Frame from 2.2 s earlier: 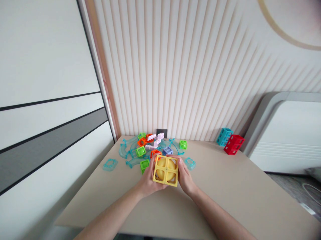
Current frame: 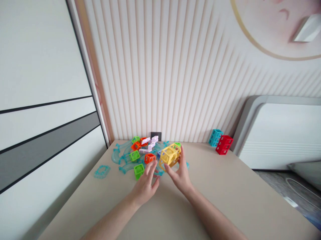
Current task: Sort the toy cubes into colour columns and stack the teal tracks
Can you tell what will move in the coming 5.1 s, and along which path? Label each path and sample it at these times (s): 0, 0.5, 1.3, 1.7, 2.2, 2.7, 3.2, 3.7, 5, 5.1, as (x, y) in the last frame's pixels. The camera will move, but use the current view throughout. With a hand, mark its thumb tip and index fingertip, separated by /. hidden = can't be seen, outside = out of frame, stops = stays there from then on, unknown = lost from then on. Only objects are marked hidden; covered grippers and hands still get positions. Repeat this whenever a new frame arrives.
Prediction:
yellow cube block: (171, 155) (197, 143) (197, 138) stops
green cube: (139, 171) (139, 171) (139, 171) (139, 171) (139, 171) (139, 171) (140, 171) (139, 172) (155, 170) (156, 170)
green cube: (178, 145) (178, 145) (178, 145) (178, 145) (178, 145) (178, 145) (182, 150) (186, 151) (168, 170) (168, 170)
left hand: (157, 177)/(156, 162) (159, 181)/(165, 168) (161, 188)/(168, 174) (162, 189)/(170, 181) (163, 189)/(169, 186) (141, 168)/(145, 160) (141, 173)/(144, 163) (137, 169)/(144, 165) (156, 165)/(158, 161) (156, 165)/(159, 162)
right hand: (166, 164)/(182, 147) (192, 145)/(201, 139) (192, 140)/(205, 134) (195, 145)/(201, 139) (183, 154)/(179, 148) (184, 155)/(180, 146) (182, 154)/(184, 150) (187, 151)/(186, 148) (170, 164)/(168, 166) (169, 164)/(168, 167)

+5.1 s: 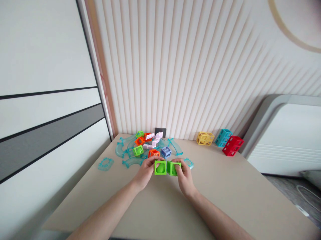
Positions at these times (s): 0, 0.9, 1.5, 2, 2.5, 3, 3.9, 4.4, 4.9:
green cube: (160, 167) (162, 162) (162, 155) (167, 155) (166, 156) (165, 157) (171, 154) (166, 157) (166, 159)
green cube: (174, 169) (173, 167) (165, 165) (165, 167) (167, 168) (168, 169) (173, 166) (169, 170) (170, 171)
left hand: (161, 162)/(164, 159) (166, 170)/(162, 153) (160, 161)/(159, 152) (160, 160)/(161, 156) (162, 163)/(165, 159) (163, 166)/(166, 160) (148, 153)/(148, 145) (139, 155)/(138, 149) (137, 154)/(136, 151)
right hand: (175, 162)/(173, 164) (174, 164)/(172, 161) (166, 169)/(169, 156) (170, 164)/(167, 156) (171, 162)/(164, 161) (171, 162)/(165, 160) (177, 159)/(171, 158) (173, 162)/(167, 159) (173, 163)/(167, 159)

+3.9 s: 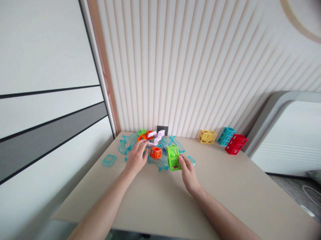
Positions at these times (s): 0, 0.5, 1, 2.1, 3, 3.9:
green cube: (173, 151) (168, 155) (168, 156) (167, 157) (167, 157) (165, 160)
green cube: (175, 163) (171, 168) (172, 169) (171, 169) (169, 170) (166, 173)
green cube: (141, 148) (142, 149) (140, 150) (154, 159) stops
left hand: (150, 150)/(150, 142) (141, 152)/(140, 146) (139, 151)/(138, 148) (152, 158)/(155, 154) (153, 160)/(157, 153) (154, 161)/(156, 154)
right hand: (179, 156)/(173, 155) (175, 160)/(169, 157) (175, 161)/(169, 157) (173, 160)/(167, 158) (173, 160)/(167, 164) (170, 164)/(163, 160)

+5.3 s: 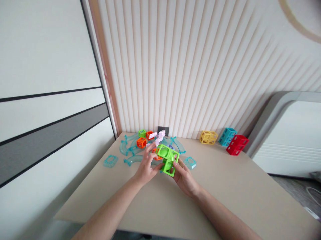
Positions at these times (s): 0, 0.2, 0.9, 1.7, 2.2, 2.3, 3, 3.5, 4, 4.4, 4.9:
green cube: (173, 157) (174, 158) (169, 161) (170, 160) (171, 159) (171, 159) (171, 159) (169, 160) (168, 161) (177, 155) (178, 155)
green cube: (169, 169) (169, 170) (165, 174) (167, 172) (168, 171) (168, 172) (169, 173) (166, 173) (165, 174) (171, 166) (173, 167)
green cube: (163, 152) (163, 152) (159, 157) (159, 156) (160, 156) (160, 156) (160, 157) (158, 156) (158, 158) (167, 149) (168, 150)
left hand: (162, 162)/(159, 159) (161, 162)/(163, 158) (164, 163)/(168, 158) (162, 163)/(167, 155) (161, 163)/(168, 158) (161, 163)/(167, 158) (162, 165)/(168, 157) (163, 164)/(165, 152) (162, 163)/(167, 156) (160, 161)/(165, 156) (142, 134)/(141, 128)
right hand: (174, 162)/(171, 157) (173, 163)/(171, 156) (170, 169)/(168, 159) (170, 166)/(168, 158) (172, 164)/(170, 157) (172, 165)/(169, 157) (172, 165)/(169, 157) (169, 167)/(169, 156) (169, 170)/(169, 157) (176, 160)/(176, 153) (178, 160)/(179, 151)

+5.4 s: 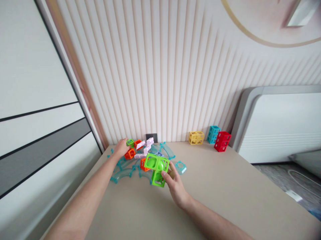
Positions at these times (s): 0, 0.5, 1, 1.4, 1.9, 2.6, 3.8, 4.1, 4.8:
green cube: (130, 143) (130, 142) (130, 140) (130, 141) (131, 142) (130, 144) (145, 170) (148, 170) (144, 180)
left hand: (129, 146)/(129, 141) (130, 145)/(129, 140) (130, 143)/(129, 138) (131, 141)/(129, 138) (131, 139)/(130, 140) (130, 141)/(130, 140) (146, 166)/(147, 158) (149, 170)/(149, 158) (153, 173)/(151, 162)
right hand: (163, 171)/(162, 161) (162, 172)/(162, 161) (162, 172)/(161, 161) (161, 172)/(160, 161) (162, 172)/(160, 162) (163, 170)/(163, 161) (162, 168)/(166, 156) (164, 167)/(167, 156) (158, 172)/(156, 162)

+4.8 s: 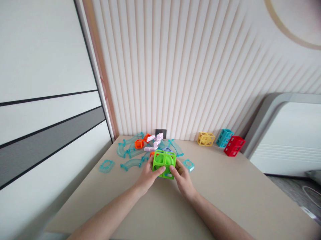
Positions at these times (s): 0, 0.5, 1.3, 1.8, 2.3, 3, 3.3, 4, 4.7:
green cube: (170, 158) (170, 159) (168, 159) (169, 163) (169, 161) (172, 177) (173, 181) (172, 172) (170, 157)
green cube: (170, 172) (169, 172) (168, 171) (168, 180) (168, 178) (171, 196) (170, 202) (170, 191) (170, 170)
green cube: (160, 157) (159, 157) (159, 158) (162, 162) (161, 160) (160, 169) (160, 172) (159, 166) (160, 157)
green cube: (159, 171) (158, 171) (158, 171) (160, 172) (159, 172) (159, 187) (159, 190) (158, 183) (159, 170)
left hand: (165, 167)/(162, 156) (165, 167)/(161, 157) (164, 165)/(159, 155) (170, 174)/(164, 159) (169, 173)/(162, 158) (162, 182)/(169, 168) (160, 186)/(168, 168) (162, 178)/(166, 164) (160, 161)/(162, 154)
right hand: (171, 166)/(168, 157) (170, 166)/(167, 158) (163, 180)/(172, 155) (166, 179)/(163, 162) (163, 179)/(163, 162) (165, 195)/(182, 168) (164, 198)/(182, 166) (165, 190)/(174, 160) (174, 164)/(169, 155)

